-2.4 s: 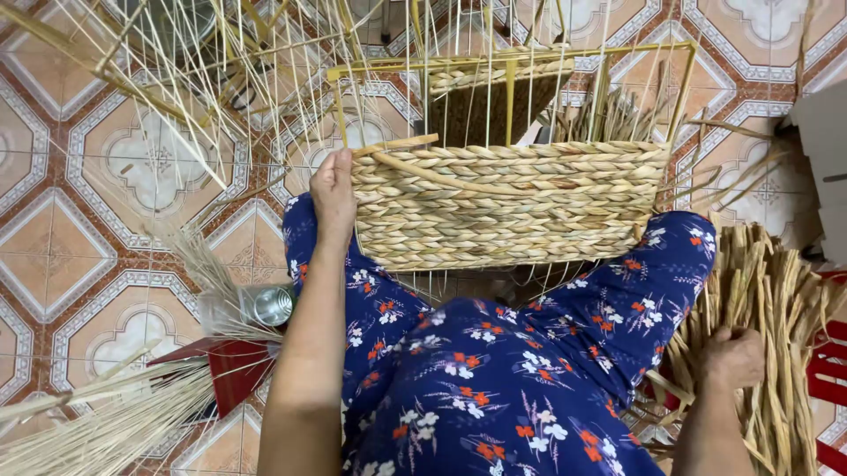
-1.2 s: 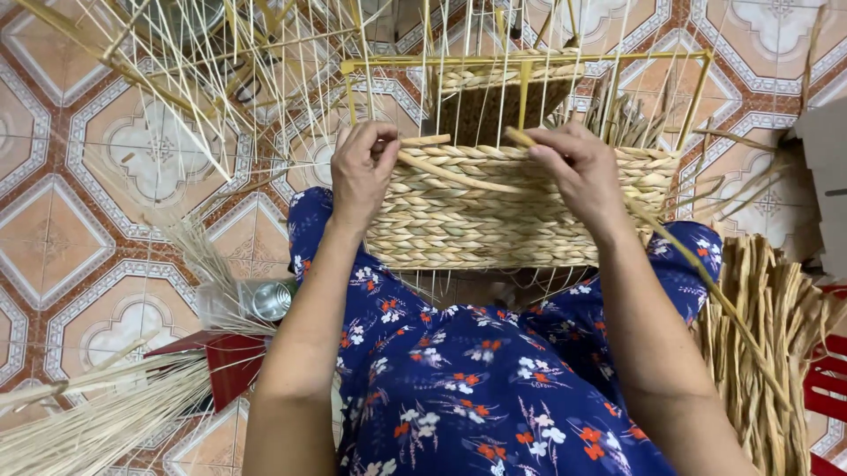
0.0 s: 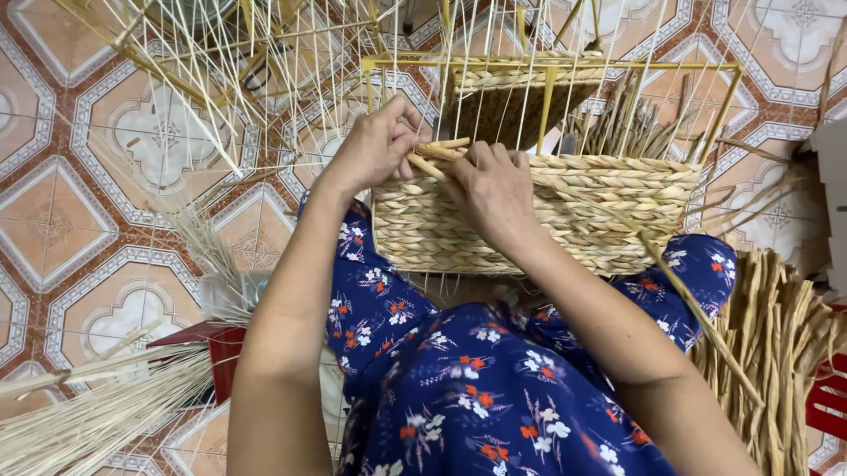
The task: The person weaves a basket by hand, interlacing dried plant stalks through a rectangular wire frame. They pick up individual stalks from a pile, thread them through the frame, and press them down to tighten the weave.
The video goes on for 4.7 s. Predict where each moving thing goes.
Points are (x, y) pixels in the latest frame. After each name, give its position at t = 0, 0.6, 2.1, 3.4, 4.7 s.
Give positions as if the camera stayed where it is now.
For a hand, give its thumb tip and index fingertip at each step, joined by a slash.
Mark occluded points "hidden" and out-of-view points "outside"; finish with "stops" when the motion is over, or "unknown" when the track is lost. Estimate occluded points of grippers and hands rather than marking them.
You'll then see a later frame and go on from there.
long dried stalk: (662, 264) (661, 308) (571, 148) (564, 283) (565, 301)
short dried stalk: (427, 167) (457, 92) hidden (471, 165) (506, 149)
left hand: (416, 138)/(417, 133) (419, 141)/(425, 142) (447, 135)/(442, 128) (425, 118)/(430, 120) (473, 149)/(479, 145)
right hand: (446, 181)/(458, 165) (446, 130)/(446, 118) (465, 154)/(471, 149) (535, 171)/(553, 163) (539, 150)/(552, 145)

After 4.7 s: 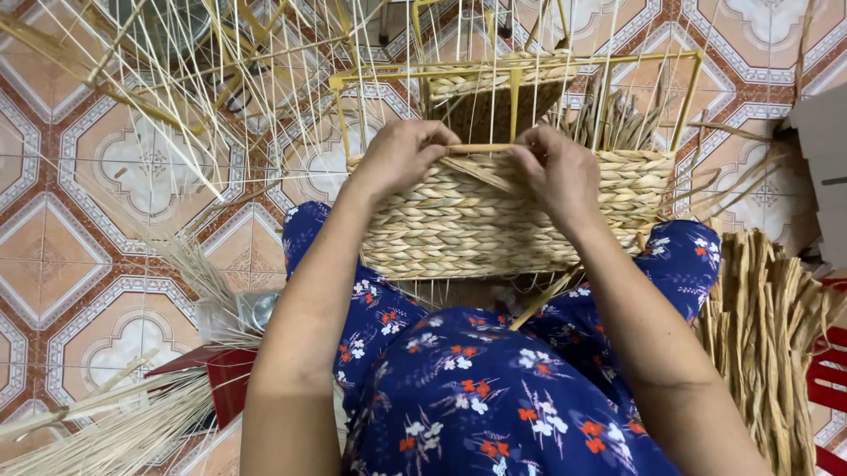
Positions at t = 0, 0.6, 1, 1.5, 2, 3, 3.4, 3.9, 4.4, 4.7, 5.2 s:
long dried stalk: (549, 294) (557, 291) (595, 145) (557, 188) (611, 135) (638, 185) (638, 185) (615, 217) (587, 254) (583, 272) (583, 272)
short dried stalk: (479, 148) (489, 145) (494, 166) (486, 177) (484, 185) (483, 180) (504, 147) (499, 151) (494, 155) hidden hidden
left hand: (446, 151)/(452, 147) (454, 146)/(454, 141) (474, 159)/(469, 155) (456, 147)/(455, 148) (473, 155)/(484, 145) (458, 134)/(451, 127) (493, 158)/(488, 160) (475, 148)/(479, 149) (469, 132)/(473, 103) (349, 187)/(336, 164) (358, 206)/(342, 169)
right hand: (512, 147)/(524, 141) (537, 221)/(548, 215) (644, 135)/(650, 128) (489, 108)/(488, 106) (539, 154)/(541, 120) (571, 190)/(569, 172) (520, 145)/(514, 136) (491, 163)/(494, 146) (521, 163)/(539, 169) (679, 184)/(689, 173) (652, 205)/(648, 191)

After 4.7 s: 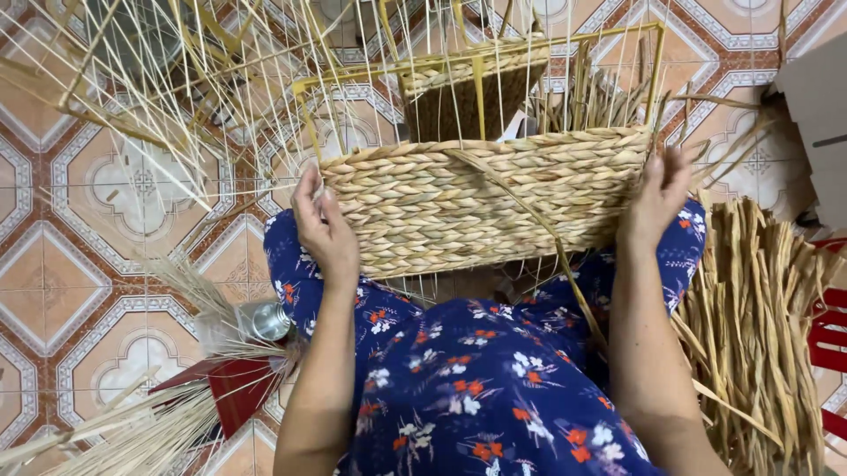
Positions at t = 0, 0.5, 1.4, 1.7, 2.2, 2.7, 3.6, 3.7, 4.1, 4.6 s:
long dried stalk: (549, 231) (549, 231) (549, 231) (549, 231) (549, 231) (549, 231) (549, 231) (549, 231) (549, 231) (544, 269)
long pale flat dried stalk: hidden hidden hidden hidden hidden outside (642, 274) (641, 256) (635, 254) (623, 268)
left hand: (324, 189)/(308, 167) (339, 207)/(317, 172) (335, 202)/(314, 179) (331, 202)/(312, 182) (337, 205)/(314, 183) (395, 186)/(396, 167) (444, 162)/(444, 152) (455, 158)/(450, 145) (456, 162)/(451, 162) (455, 145)/(447, 141)
right hand: (658, 157)/(669, 145) (635, 181)/(630, 166) (631, 202)/(631, 185) (732, 243)/(735, 228) (695, 315)/(699, 316) (831, 300)/(832, 289) (501, 166)/(502, 152) (491, 166)/(491, 154) (480, 155)/(488, 150) (475, 160)/(485, 155)

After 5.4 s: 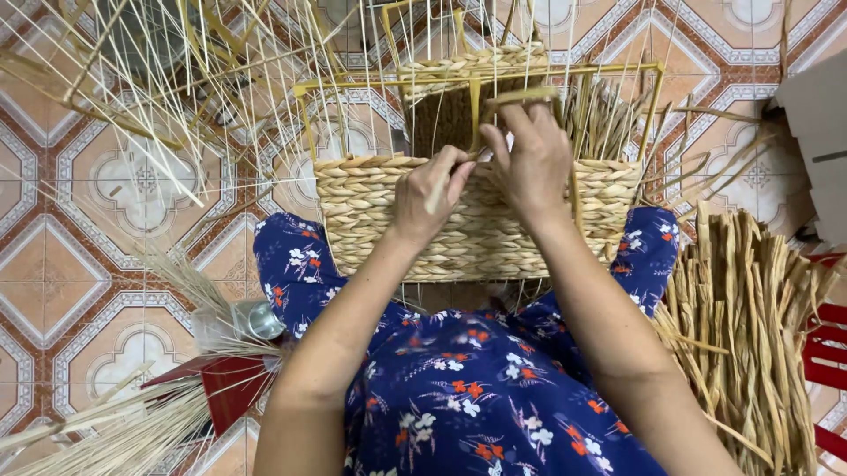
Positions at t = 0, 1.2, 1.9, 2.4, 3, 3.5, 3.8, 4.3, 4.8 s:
long dried stalk: (543, 94) (491, 115) (489, 121) (589, 161) (629, 159) (626, 161) (620, 162) (535, 169) (533, 176)
long pale flat dried stalk: (439, 188) (524, 214) (527, 225) (514, 203) (641, 194) (632, 144) (601, 86) (603, 115) (542, 157)
left hand: (468, 162)/(462, 161) (456, 136)/(461, 126) (446, 126)/(448, 125) (479, 141)/(487, 145) (491, 166)/(486, 148) (489, 150)/(487, 147) (490, 152)/(488, 150) (484, 148)/(492, 149) (499, 151)/(511, 138)
right hand: (488, 128)/(498, 116) (543, 134)/(531, 140) (582, 168)/(574, 168) (524, 183)/(517, 174) (515, 151)/(517, 133) (533, 132)/(535, 119) (530, 155)/(540, 119) (586, 97)/(580, 105) (562, 166)/(572, 158)

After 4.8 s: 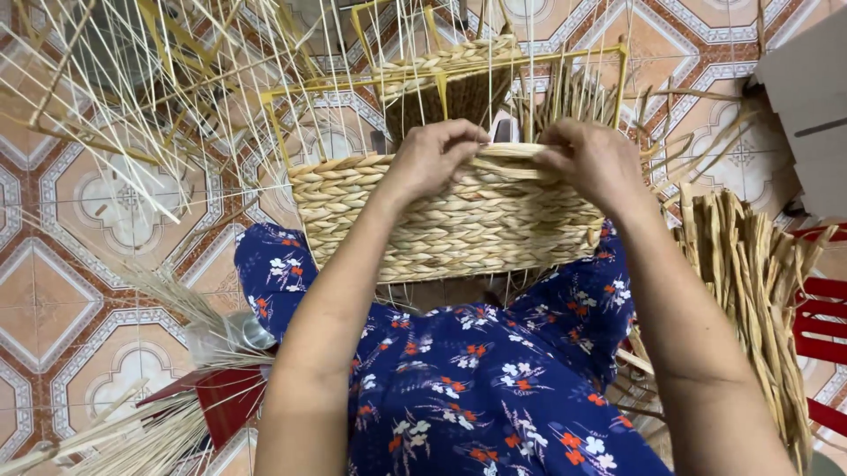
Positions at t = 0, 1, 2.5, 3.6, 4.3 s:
long dried stalk: (510, 172) (558, 93) (566, 147) (549, 148) (546, 171)
long pale flat dried stalk: (519, 152) (615, 185) (530, 180) (547, 171) (556, 159)
left hand: (475, 149)/(486, 135) (477, 143)/(474, 138) (470, 145)/(467, 108) (504, 146)/(495, 150) (506, 138)/(509, 146)
right hand: (540, 159)/(550, 150) (494, 123)/(502, 124) (546, 203)/(556, 190) (598, 113)/(588, 103) (586, 173)/(606, 175)

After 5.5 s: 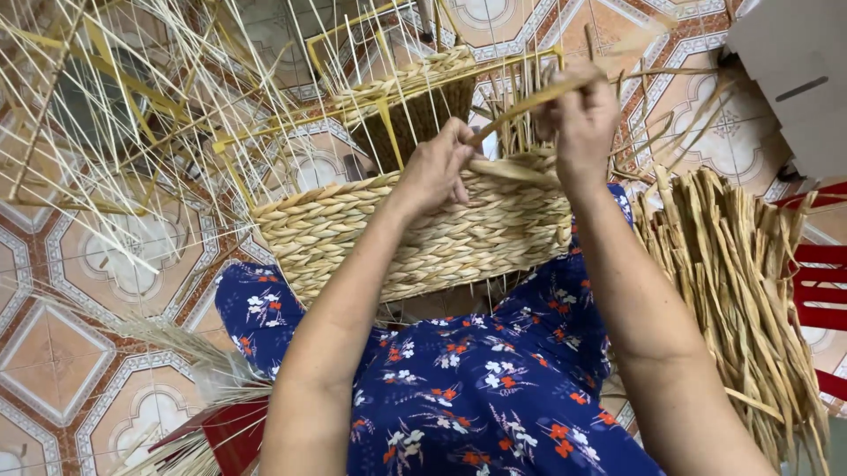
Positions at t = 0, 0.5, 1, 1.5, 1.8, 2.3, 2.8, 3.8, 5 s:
long dried stalk: (536, 100) (522, 154) (526, 152) (535, 163) (472, 100) (544, 169) (535, 172) (610, 133) (560, 142)
long pale flat dried stalk: (513, 172) (522, 170) (526, 168) (546, 139) (554, 86) (570, 98) (543, 162) (550, 159) (564, 173)
left hand: (468, 146)/(468, 148) (485, 150)/(492, 141) (471, 135)/(476, 133) (512, 155)/(504, 156) (488, 144)/(486, 140) (494, 133)/(489, 137) (501, 146)/(499, 145) (528, 155)/(526, 156) (528, 134)/(533, 137)
right hand: (553, 82)/(542, 94) (543, 152)/(546, 133) (559, 159)/(573, 155) (553, 131)/(564, 124) (508, 137)/(509, 133) (605, 106)/(579, 114) (564, 130)/(560, 116) (570, 142)/(578, 137) (576, 147)/(590, 148)

